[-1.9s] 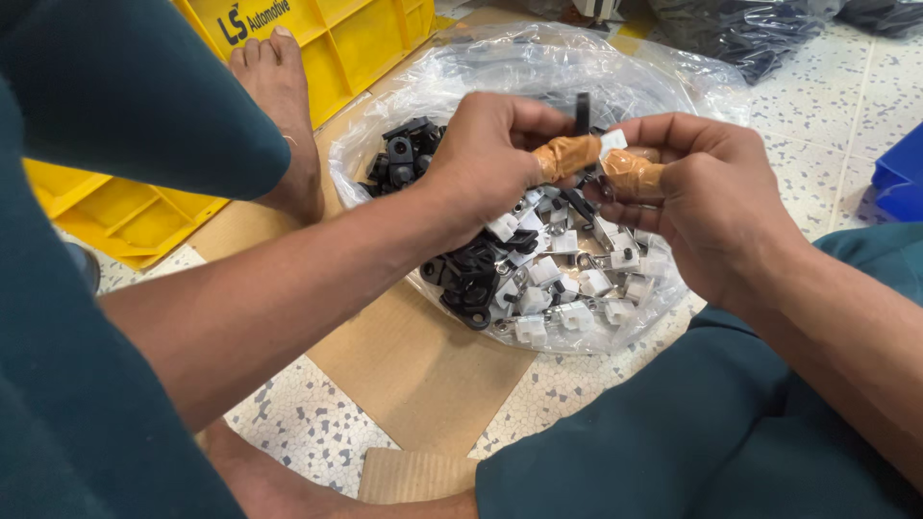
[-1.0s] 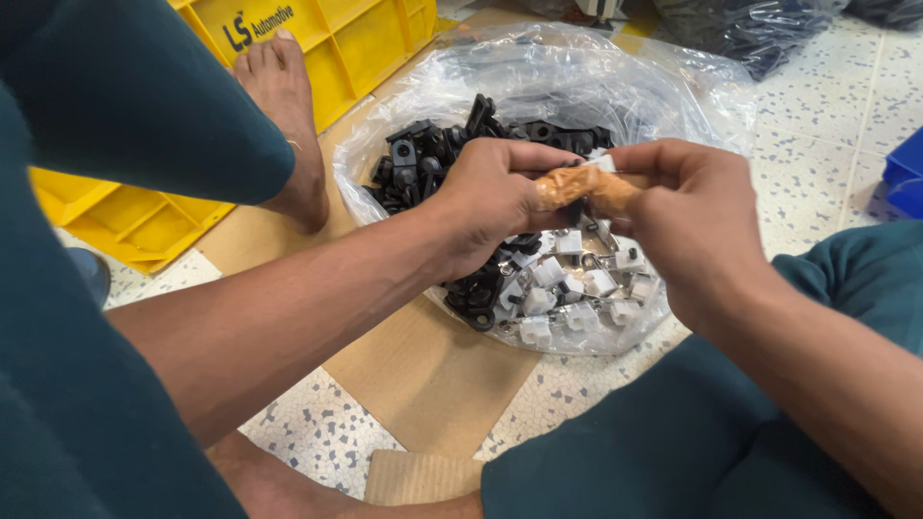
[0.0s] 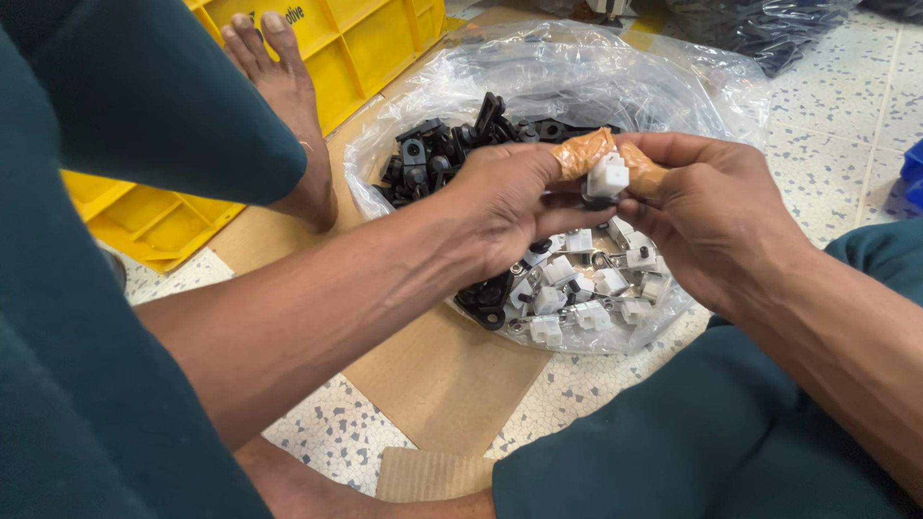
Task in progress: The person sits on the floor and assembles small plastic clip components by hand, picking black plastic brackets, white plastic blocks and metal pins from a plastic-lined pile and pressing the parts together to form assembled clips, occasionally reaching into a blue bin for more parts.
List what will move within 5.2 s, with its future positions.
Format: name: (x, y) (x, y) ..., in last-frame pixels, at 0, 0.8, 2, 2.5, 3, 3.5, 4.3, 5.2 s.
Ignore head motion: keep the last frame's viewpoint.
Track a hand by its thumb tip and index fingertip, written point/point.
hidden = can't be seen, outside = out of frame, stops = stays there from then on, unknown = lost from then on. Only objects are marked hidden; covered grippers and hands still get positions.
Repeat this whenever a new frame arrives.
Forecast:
black plastic bracket: (597, 199) (595, 228) (613, 211) (618, 211) hidden hidden hidden hidden
white block with metal clip: (607, 176) (608, 208) (591, 163) (600, 161) hidden hidden hidden hidden
left hand: (587, 152)/(600, 158) (604, 179)/(619, 193) (606, 194)/(631, 181) (608, 194)/(636, 184) (530, 240)/(555, 209) (545, 208)/(559, 195) (502, 155)/(517, 148) (491, 169)/(497, 149)
right hand: (629, 164)/(616, 152) (628, 150)/(601, 150) (619, 172)/(604, 152) (639, 150)/(610, 149) (665, 215)/(624, 180) (697, 110)/(699, 84) (785, 28)/(783, 1) (624, 177)/(610, 162)

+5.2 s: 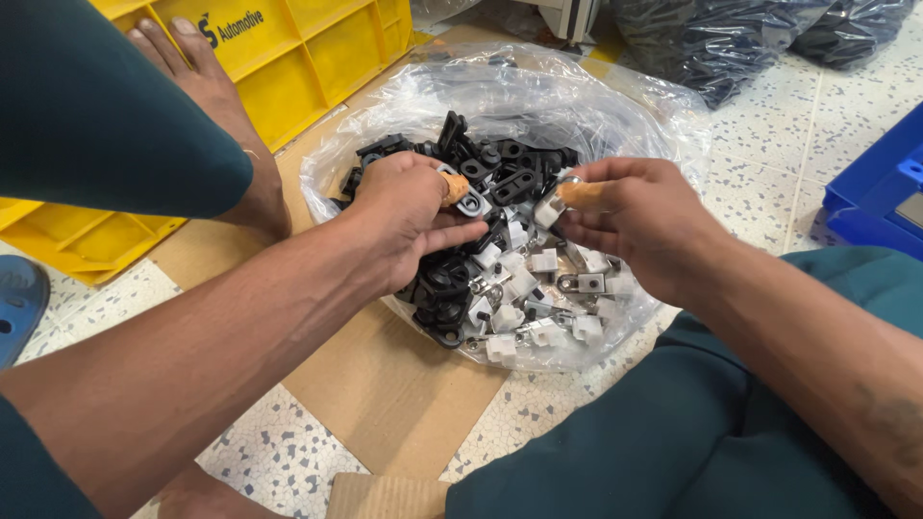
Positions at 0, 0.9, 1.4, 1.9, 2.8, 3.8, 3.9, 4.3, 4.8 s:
black plastic bracket: (464, 196) (494, 180) (520, 147) (547, 181) (530, 204) (547, 230) (545, 230) (545, 243) (515, 207)
white block with metal clip: (551, 208) (538, 198) (555, 173) (554, 218) (525, 172) (557, 208) (556, 208) (552, 221) (527, 188)
left hand: (449, 190)/(457, 170) (509, 206)/(506, 180) (516, 182)/(534, 168) (506, 189)/(537, 169) (505, 195)/(519, 166) (536, 184)/(548, 193) (536, 185)/(546, 192) (531, 193)/(555, 199) (518, 163)/(522, 172)
right hand: (578, 203)/(565, 188) (569, 215)/(553, 195) (555, 185)/(545, 163) (580, 211)/(556, 201) (567, 205)/(551, 192) (568, 162)/(553, 170) (569, 167)/(557, 169) (566, 167)/(541, 168) (561, 181)/(548, 174)

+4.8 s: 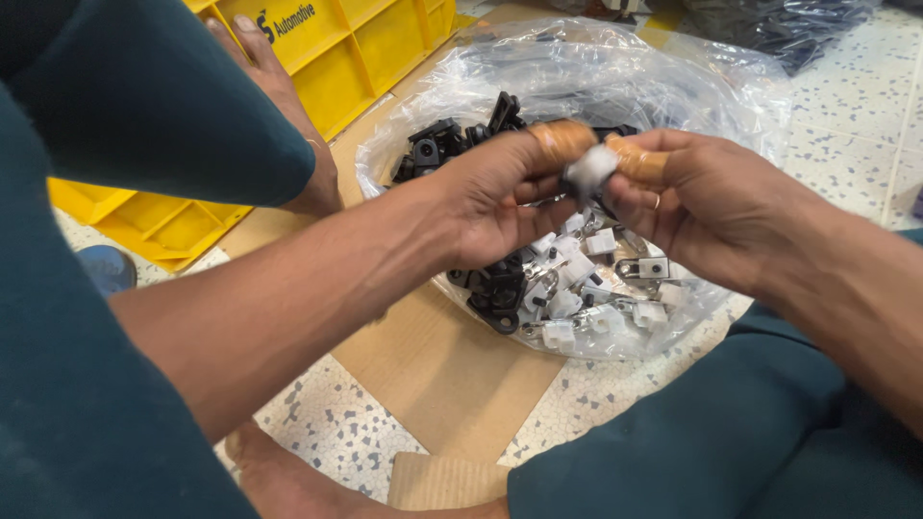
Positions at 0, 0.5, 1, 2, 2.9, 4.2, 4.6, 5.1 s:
black plastic bracket: (580, 187) (607, 185) (628, 196) hidden hidden hidden hidden hidden
white block with metal clip: (593, 167) (570, 152) (602, 146) hidden hidden hidden hidden hidden
black plastic bracket: hidden hidden hidden hidden (505, 194) (523, 181) (520, 178) (524, 172)
white block with metal clip: hidden hidden hidden hidden hidden (618, 160) (572, 188) (559, 189)
left hand: (586, 140)/(587, 151) (595, 170)/(601, 153) (621, 180)/(631, 179) (515, 272)/(507, 240) (490, 183)/(511, 169) (510, 184)/(522, 174) (514, 212)/(524, 167) (526, 205)/(529, 173)
right hand: (632, 159)/(615, 151) (630, 153)/(613, 161) (642, 142)/(628, 139) (691, 129)/(671, 124) (785, 83)/(787, 52) (625, 167)/(607, 150) (591, 188)/(571, 180) (558, 204)/(552, 190)

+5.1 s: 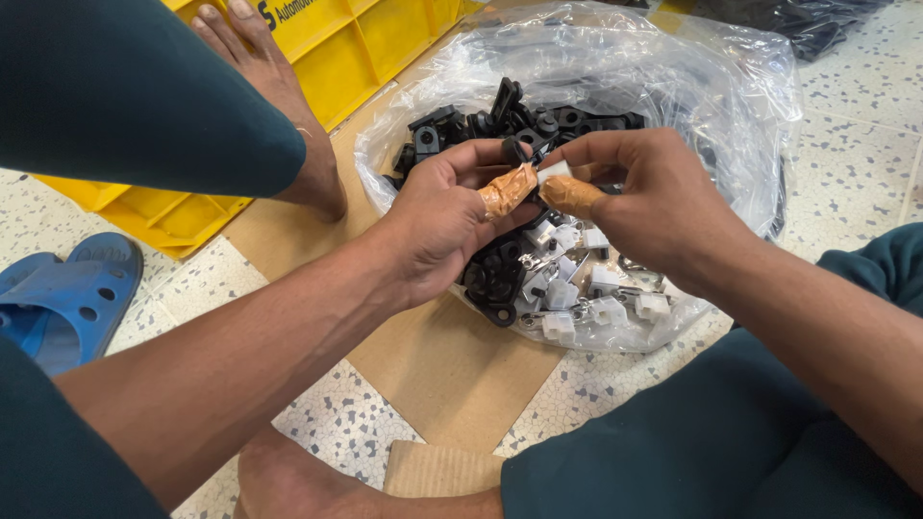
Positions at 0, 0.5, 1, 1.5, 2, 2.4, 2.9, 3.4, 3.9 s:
black plastic bracket: (519, 159) (536, 141) (549, 169) (552, 183) (577, 189) (585, 172) (589, 178) (597, 205) (583, 148)
white block with metal clip: (555, 176) (564, 152) (569, 155) (554, 133) (579, 161) (582, 148) (599, 152) (608, 180) hidden
left hand: (521, 193)/(525, 160) (527, 168)/(542, 153) (508, 159)/(533, 178) (529, 185)/(544, 125) (545, 169)/(569, 158) (560, 144)/(583, 139) (571, 133)/(598, 139) (588, 147)/(605, 157) (574, 130)/(574, 139)
right hand: (553, 192)/(549, 178) (572, 164)/(559, 151) (582, 177)/(571, 143) (584, 175)/(563, 168) (594, 131)/(565, 123) (604, 122)/(585, 130) (626, 122)/(592, 118) (591, 117)/(566, 116) (615, 140)/(588, 144)

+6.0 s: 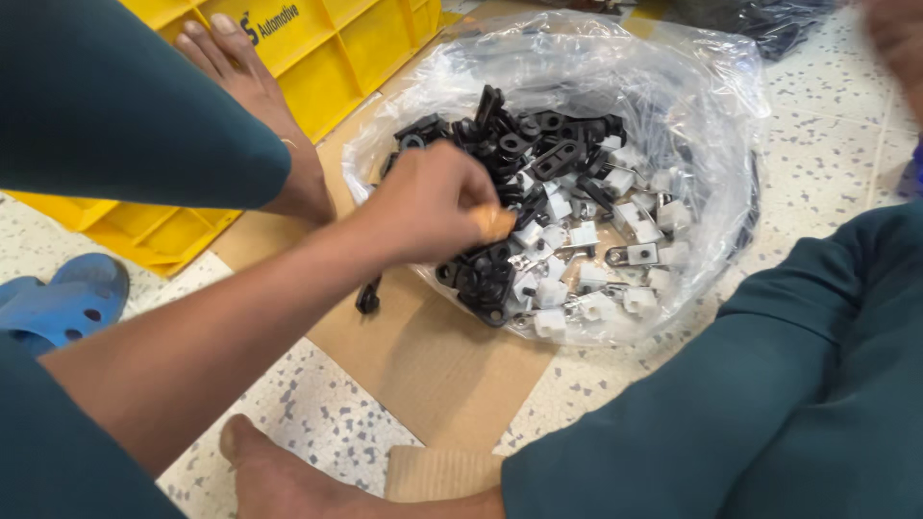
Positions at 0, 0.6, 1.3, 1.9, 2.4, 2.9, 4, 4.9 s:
black plastic bracket: hidden (501, 188) (516, 134) (561, 112) (556, 160) (548, 171) (587, 193) (530, 154)
white block with metal clip: hidden (535, 234) (556, 137) (587, 131) (572, 139) (555, 127) (593, 166) (547, 146)
left hand: (507, 221)/(491, 208) (480, 200)/(494, 183) (531, 183)/(537, 140) (543, 148)/(556, 118) (544, 145)/(558, 154) (531, 156)/(544, 123) (560, 141)/(580, 149) (558, 161)/(551, 144)

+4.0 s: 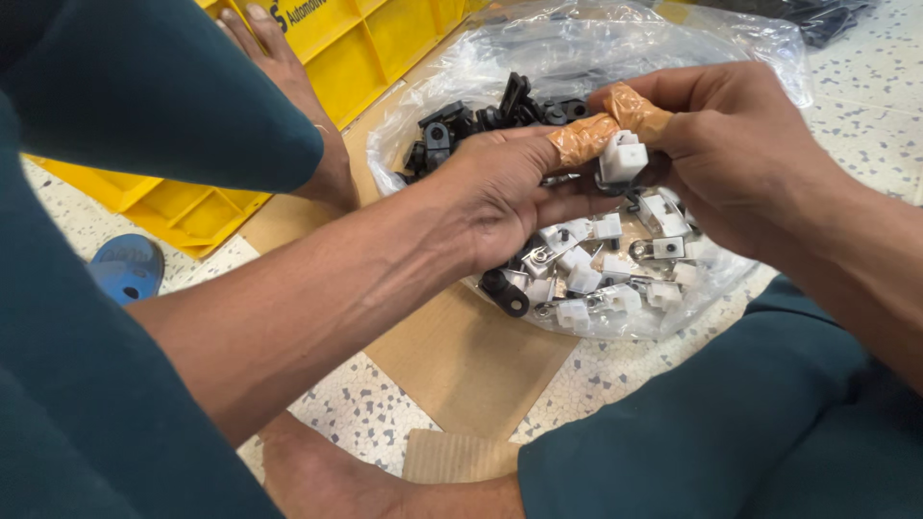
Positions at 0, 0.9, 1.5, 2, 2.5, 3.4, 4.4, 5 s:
black plastic bracket: (614, 185) (557, 144) (621, 146) (632, 164) hidden hidden hidden hidden
white block with metal clip: (622, 157) (574, 137) (582, 110) (599, 117) hidden hidden hidden hidden
black plastic bracket: hidden hidden hidden hidden hidden (540, 182) (591, 136) (582, 156)
white block with metal clip: hidden hidden hidden hidden hidden (602, 133) (619, 121) (585, 116)
left hand: (588, 131)/(608, 139) (586, 152)/(579, 134) (599, 145)/(617, 139) (617, 151)/(624, 152) (515, 222)/(516, 195) (549, 159)/(553, 163) (565, 126)/(581, 132) (559, 128)/(579, 111)
right hand: (630, 115)/(600, 108) (630, 148)/(611, 140) (631, 100)/(610, 111) (639, 101)/(613, 97) (800, 59)/outside (605, 155)/(603, 122) (640, 146)/(621, 122) (634, 149)/(615, 129)

